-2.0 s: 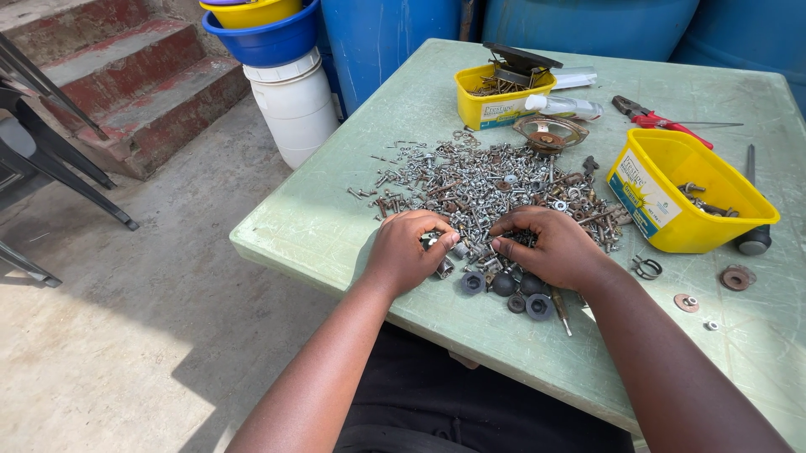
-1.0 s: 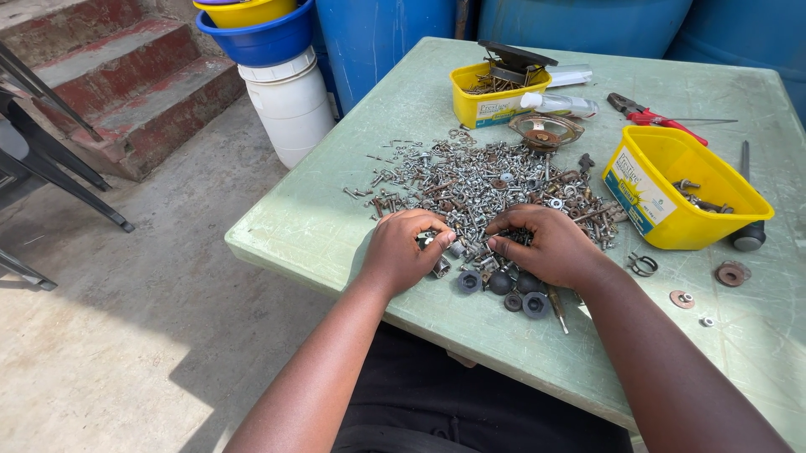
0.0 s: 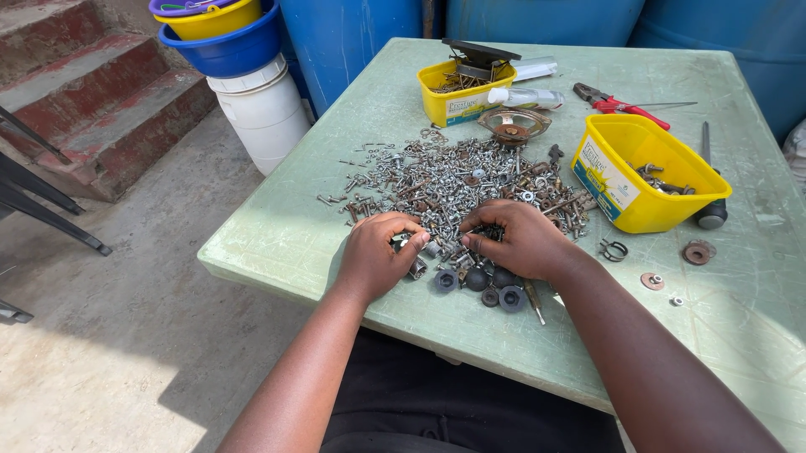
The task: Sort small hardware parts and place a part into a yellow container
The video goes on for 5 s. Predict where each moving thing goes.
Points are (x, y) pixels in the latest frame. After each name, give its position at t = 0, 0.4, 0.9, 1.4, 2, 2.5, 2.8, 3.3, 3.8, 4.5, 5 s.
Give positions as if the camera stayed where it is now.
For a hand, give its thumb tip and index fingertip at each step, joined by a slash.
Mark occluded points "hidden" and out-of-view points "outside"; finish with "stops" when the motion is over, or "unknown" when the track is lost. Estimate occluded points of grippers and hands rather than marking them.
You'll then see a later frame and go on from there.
left hand: (424, 233)/(426, 235) (423, 233)/(425, 235) (370, 208)/(378, 199) (322, 207)/(330, 197) (322, 206)/(330, 197) (328, 206)/(335, 196) (330, 206)/(338, 197) (334, 206)/(343, 197) (341, 206)/(349, 198) (374, 210)/(382, 204) (405, 219)/(409, 230)
right hand: (463, 234)/(458, 228) (463, 233)/(456, 227) (462, 231)/(457, 225) (482, 208)/(479, 202) (485, 204)/(485, 199) (482, 205)/(483, 201) (489, 202)/(488, 196) (494, 192)/(496, 190) stops

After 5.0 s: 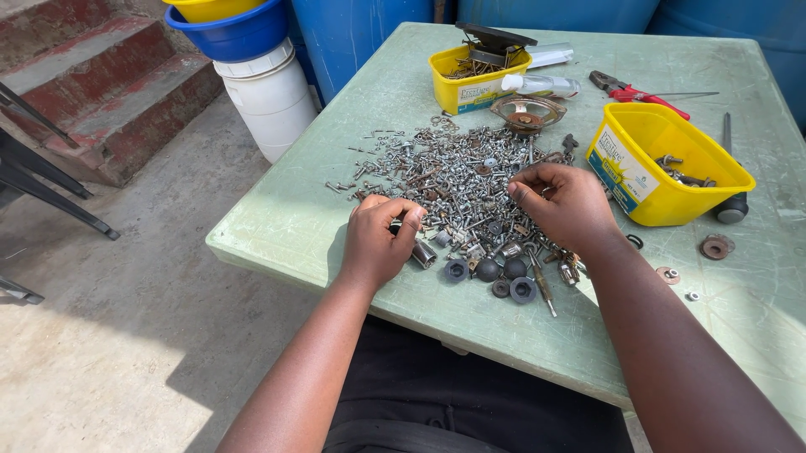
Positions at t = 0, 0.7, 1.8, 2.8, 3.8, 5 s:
small metal screw: hidden (400, 222) hidden (412, 177) (418, 185) (350, 154)
left hand: (417, 208)/(421, 220) (416, 219)/(421, 214) (430, 228)/(434, 213) (393, 185)/(401, 179) (411, 200)/(408, 189) (344, 150)/(341, 141)
right hand: (512, 184)/(512, 180) (518, 182)/(516, 178) (515, 180)/(516, 177) (520, 186)/(514, 176) (788, 168)/(775, 155) (469, 174)/(461, 166)

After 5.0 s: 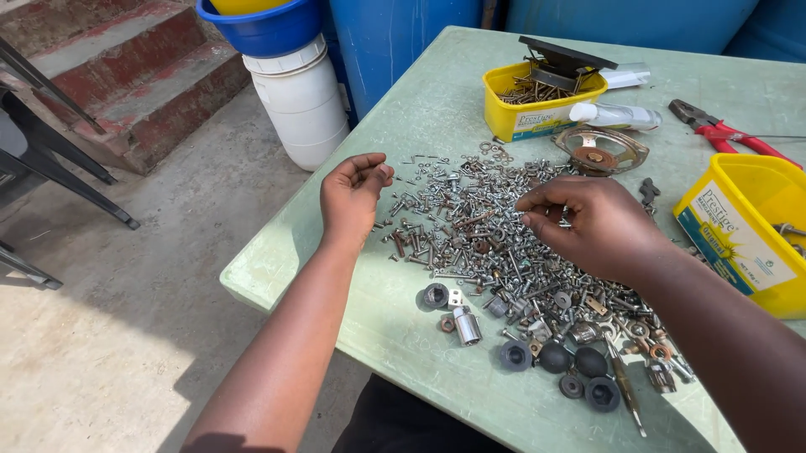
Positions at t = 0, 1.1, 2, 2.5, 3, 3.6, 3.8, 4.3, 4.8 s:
small metal screw: (392, 172) (420, 181) (567, 225) (569, 229) (576, 238) (568, 236) (565, 236) (569, 238) (549, 222)
tiny metal nut: hidden hidden (587, 220) (569, 229) (572, 230) (570, 230) (572, 232) hidden hidden
left hand: (386, 168)/(384, 158) (411, 185)/(415, 175) (549, 224)/(565, 218) (557, 227)/(571, 221) (561, 233)/(580, 228) (564, 236)/(570, 233) (561, 235)/(567, 232) (560, 237)/(567, 233) (540, 221)/(547, 213)
right hand: (531, 218)/(522, 207) (463, 180)/(461, 180) (588, 232)/(587, 208) (569, 241)/(568, 221) (573, 238)/(571, 222) (573, 232)/(572, 222) (578, 231)/(571, 224) (591, 217)/(573, 249) (553, 266)/(545, 258)

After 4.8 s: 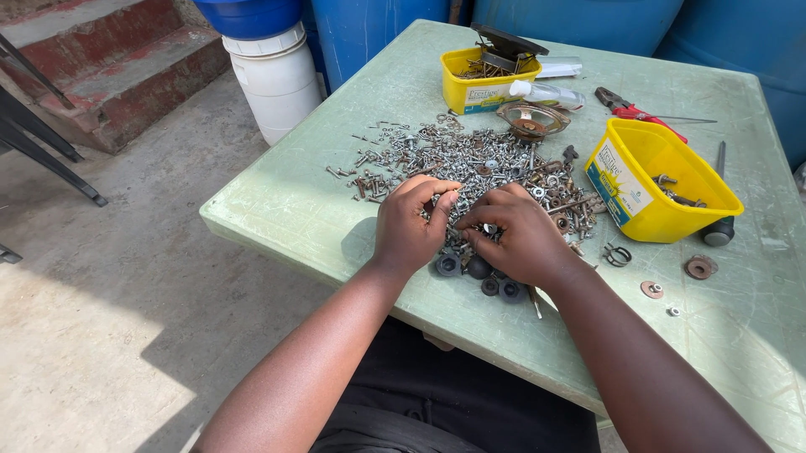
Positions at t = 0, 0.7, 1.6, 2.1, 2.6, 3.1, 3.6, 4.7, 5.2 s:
small metal screw: (460, 190) (460, 191) (465, 199) (465, 200) (464, 199) (474, 207) stops
left hand: (451, 188)/(459, 183) (452, 190)/(458, 186) (460, 198)/(462, 194) (461, 198)/(463, 195) (459, 198)/(465, 196) (468, 202)/(475, 201) (468, 204)/(473, 203) (466, 207)/(468, 210) (467, 207)/(471, 209)
right hand: (466, 229)/(460, 224) (459, 235)/(461, 235) (459, 233)/(461, 233) (466, 243)/(466, 238) (461, 235)/(461, 232) (482, 210)/(484, 202) (479, 215)/(485, 205) (480, 214)/(481, 207) (483, 207)/(479, 205)

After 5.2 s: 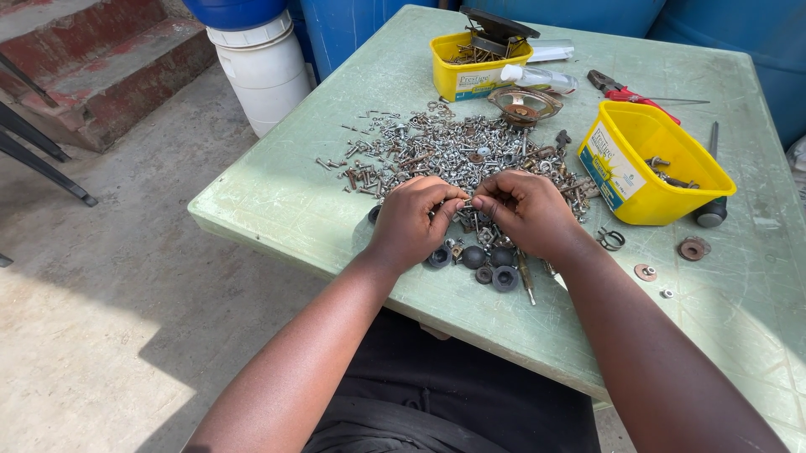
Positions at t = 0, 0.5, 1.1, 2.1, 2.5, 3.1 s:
right hand: (478, 196)/(474, 193) (476, 196)/(474, 192) (480, 186)/(479, 207) (469, 189)/(471, 196) (470, 191)/(477, 205) (478, 187)/(478, 219)

